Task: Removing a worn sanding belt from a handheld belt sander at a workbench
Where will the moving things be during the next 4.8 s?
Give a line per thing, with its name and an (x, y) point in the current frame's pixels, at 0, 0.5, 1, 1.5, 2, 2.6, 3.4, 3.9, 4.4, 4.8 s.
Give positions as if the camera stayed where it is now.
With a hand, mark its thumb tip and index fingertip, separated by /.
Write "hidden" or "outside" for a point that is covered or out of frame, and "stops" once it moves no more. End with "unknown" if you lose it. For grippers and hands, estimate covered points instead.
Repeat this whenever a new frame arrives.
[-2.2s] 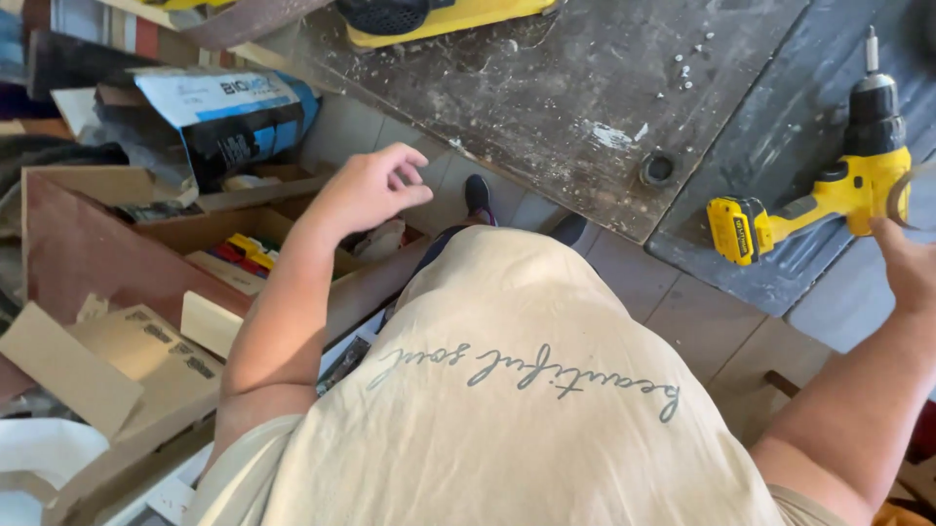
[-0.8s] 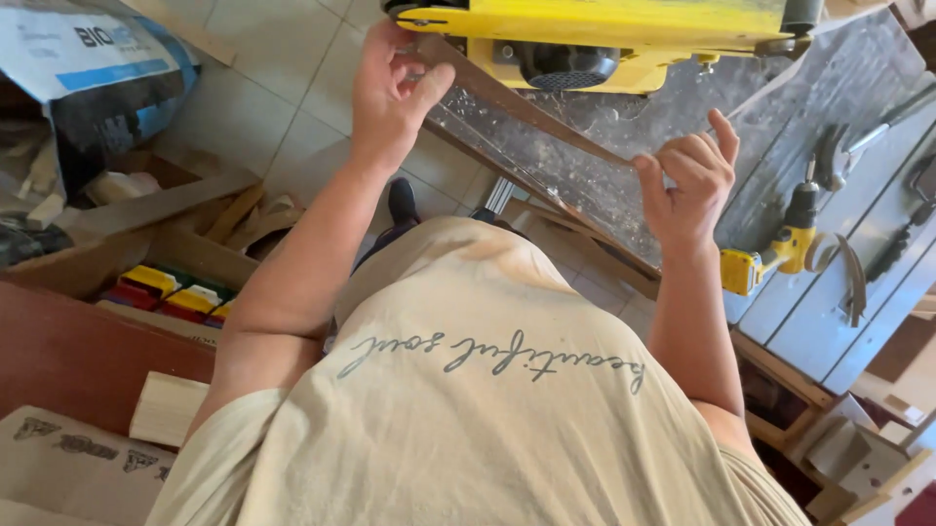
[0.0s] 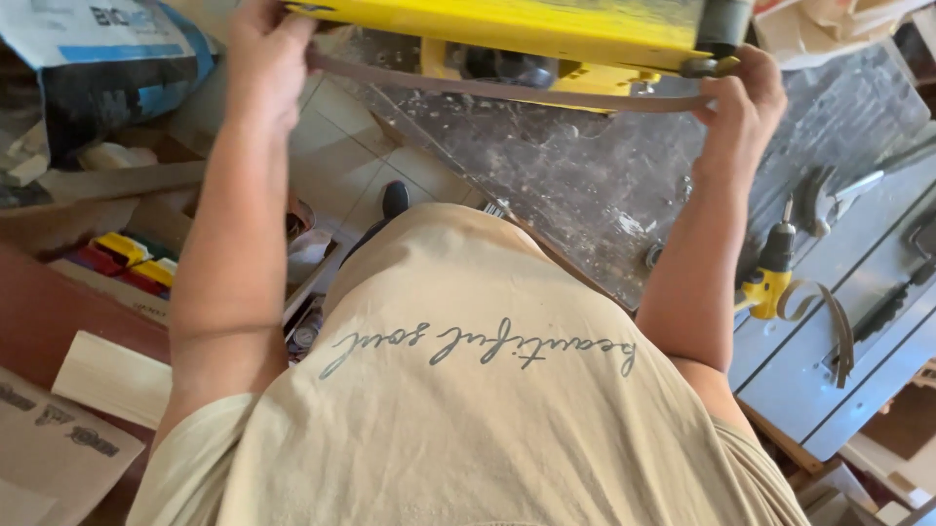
narrow brown sanding belt loop: (505, 92) (521, 105) (520, 92) (533, 85) (528, 98) (538, 92) (512, 86) (512, 68) (521, 63) (482, 86)
left hand: (311, 18)/outside (312, 40)/(327, 14) (317, 29)/(323, 17) (325, 30)/(318, 6) (320, 35)/(310, 11) (339, 39)/(319, 26) (296, 34)/(306, 28) unknown
right hand: (712, 89)/(719, 52) (716, 87)/(720, 56) (723, 72)/(708, 79) (728, 64)/(731, 90) (714, 80)/(689, 94) (728, 56)/(725, 100) (717, 63)/(713, 77) (714, 73)/(720, 89) (725, 89)/(758, 75) (533, 54)/(550, 45)

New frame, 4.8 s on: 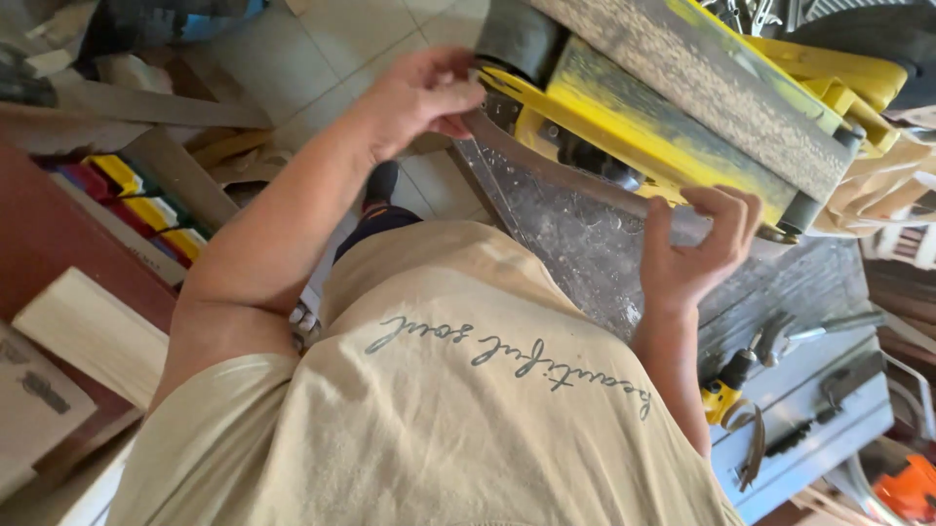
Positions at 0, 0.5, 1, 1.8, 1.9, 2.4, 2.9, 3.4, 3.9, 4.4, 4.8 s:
narrow brown sanding belt loop: (585, 184) (559, 185) stops
left hand: (480, 102)/(494, 67) (466, 98)/outside (485, 104)/outside (476, 90)/outside (477, 92)/outside (477, 92)/outside (476, 58)/outside (474, 58)/outside outside (474, 107)/outside (482, 95)/outside
right hand: (663, 195)/(684, 198) (509, 105)/outside (514, 109)/outside (526, 118)/outside (525, 119)/outside (516, 119)/outside (494, 99)/outside (484, 104)/outside (524, 14)/outside (455, 70)/outside (468, 66)/outside

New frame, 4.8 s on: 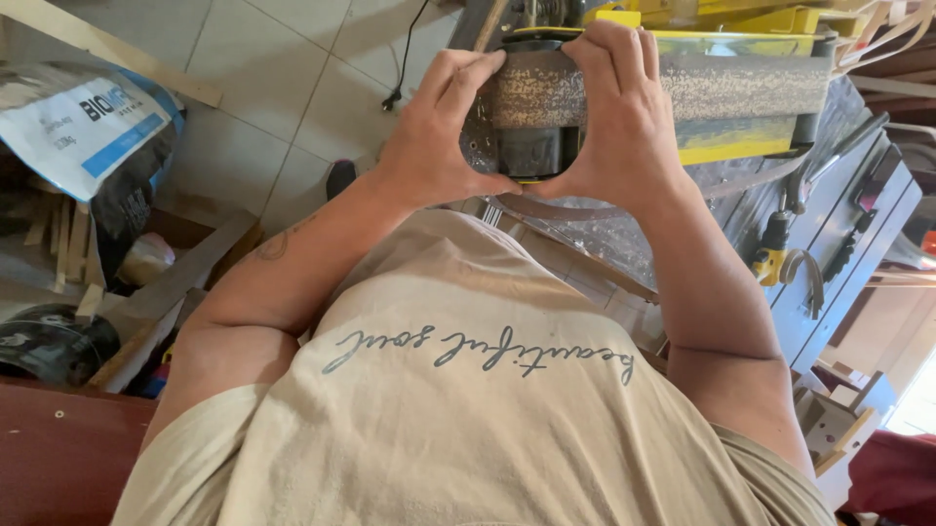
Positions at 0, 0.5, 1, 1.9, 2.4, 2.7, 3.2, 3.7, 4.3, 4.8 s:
left hand: (528, 186)/(501, 55) (523, 183)/(499, 53) (473, 135)/(451, 79) (465, 124)/(446, 81) (458, 125)/(444, 90) (419, 123)/(405, 88) (403, 78)/(403, 64) outside (574, 57)/(537, 19) (587, 17)/(563, 30)
right hand: (510, 174)/(569, 45) outside (574, 0)/(583, 19) outside/(602, 17) outside/(609, 10) outside/(569, 23) outside (607, 223)/(589, 216) (474, 225)/(457, 219) (468, 76)/(456, 68)

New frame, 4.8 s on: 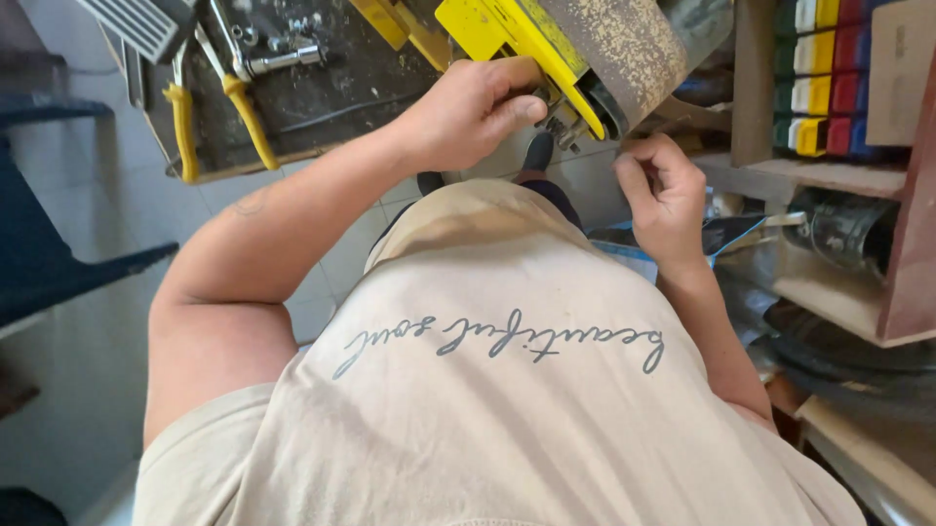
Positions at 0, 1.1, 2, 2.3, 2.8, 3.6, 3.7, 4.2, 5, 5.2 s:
wide worn speckled sanding belt: (617, 44) (617, 44) (617, 44) (617, 44) (643, 50) (638, 49) (641, 45) (615, 47) stops
left hand: (549, 110)/(530, 107) (540, 95)/(520, 112) (541, 104)/(522, 107) (538, 94)/(511, 124) (585, 79)/(618, 13) (594, 78)/(625, 11) (608, 69)/(592, 32) (541, 87)/(491, 128) (553, 92)/(514, 131) (551, 95)/(544, 112)
right hand: (624, 155)/(622, 168) (646, 140)/(648, 151) (641, 139)/(643, 149) (647, 148)/(690, 100) (631, 129)/(734, 42) (603, 151)/(733, 34) (600, 148)/(729, 36) (588, 152)/(721, 43) (580, 142)/(711, 43) (580, 145)/(705, 44)

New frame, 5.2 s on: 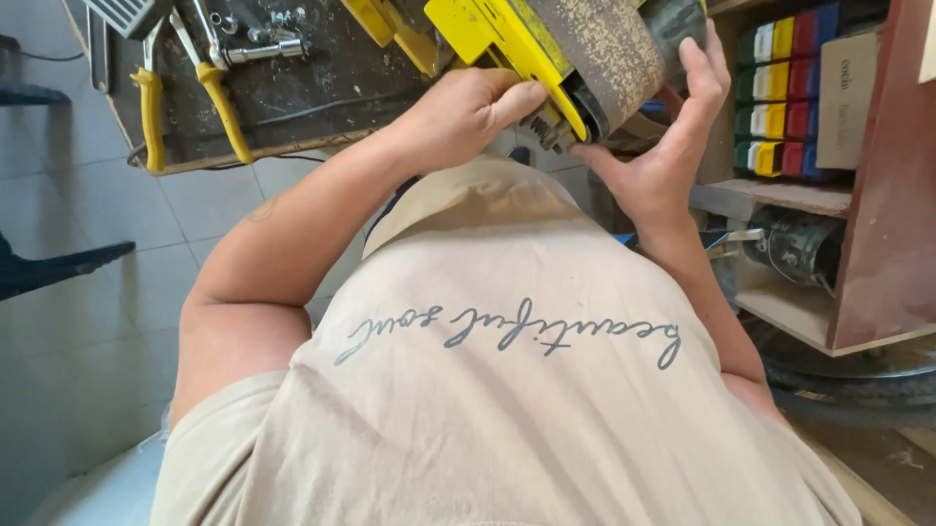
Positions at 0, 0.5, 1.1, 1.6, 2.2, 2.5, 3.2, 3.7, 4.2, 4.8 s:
wide worn speckled sanding belt: (607, 51) (607, 51) (607, 51) (607, 51) (607, 51) (607, 51) (607, 51) (612, 37) outside outside
left hand: (543, 93)/(534, 112) (539, 98)/(513, 119) (538, 97)/(522, 111) (424, 142)/(441, 159) (378, 207)/(398, 206) (393, 212)/(412, 213) (467, 157)/(429, 118) (581, 67)/outside (597, 57)/outside (567, 120)/(561, 80)
right hand: (569, 143)/(690, 49) (573, 146)/(691, 50) (583, 155)/(683, 43) (547, 104)/(556, 94) (556, 96)/(571, 71) (553, 105)/(583, 53) (569, 114)/outside (604, 95)/(683, 3) (627, 96)/(687, 13) (593, 110)/(673, 14)

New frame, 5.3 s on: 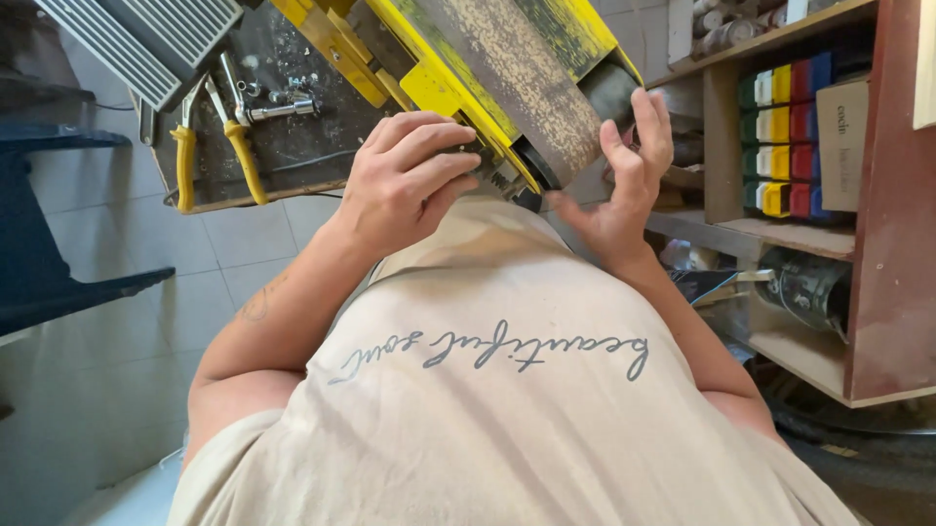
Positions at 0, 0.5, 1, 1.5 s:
narrow brown sanding belt loop: outside outside (636, 34) (591, 51)
left hand: (475, 173)/(474, 161) (526, 168)/(524, 151) (542, 139)/(531, 138) (552, 131)/(535, 128)
right hand: (550, 193)/(600, 131) (633, 157)/(638, 108) (626, 63)/(620, 63) (571, 92)/(570, 84)

